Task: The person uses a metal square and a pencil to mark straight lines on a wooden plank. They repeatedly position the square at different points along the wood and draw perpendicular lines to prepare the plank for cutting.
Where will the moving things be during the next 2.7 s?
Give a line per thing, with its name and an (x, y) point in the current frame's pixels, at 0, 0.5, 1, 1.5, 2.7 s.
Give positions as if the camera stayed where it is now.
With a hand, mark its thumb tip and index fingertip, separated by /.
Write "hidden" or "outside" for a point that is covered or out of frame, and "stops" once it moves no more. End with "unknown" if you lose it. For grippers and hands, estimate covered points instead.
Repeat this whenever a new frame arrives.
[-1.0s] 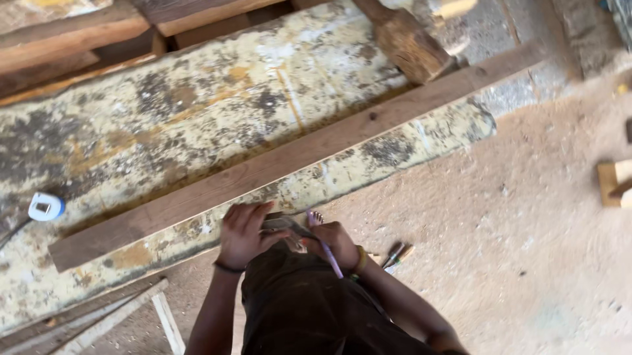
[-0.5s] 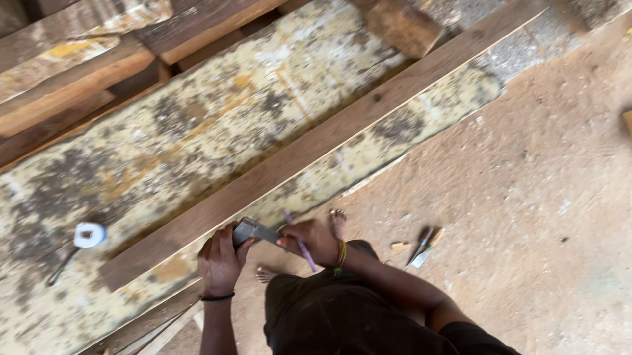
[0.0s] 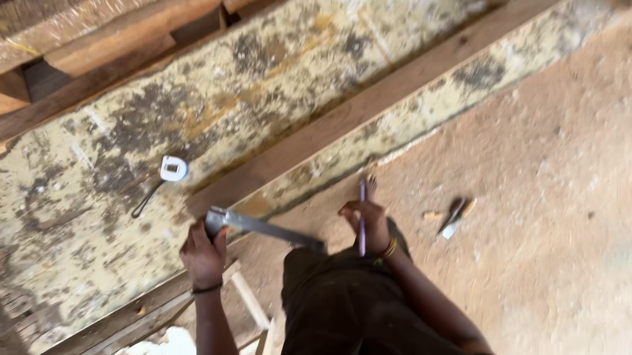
metal try square: (252, 225) (249, 220) (276, 213) (285, 211) (296, 192)
purple pencil: (361, 218) (343, 172) (342, 152) (349, 143) (371, 157)
long wooden plank: (400, 85) (400, 85) (428, 94) (407, 97) (397, 78)
left hand: (223, 226)/(202, 217) (221, 218)/(201, 208) (253, 214)/(233, 206) (261, 211)/(243, 205) (273, 193)/(252, 174)
right hand: (344, 209)/(344, 210) (319, 191)/(325, 149) (329, 179)/(325, 138) (335, 170)/(333, 139) (343, 155)/(343, 151)

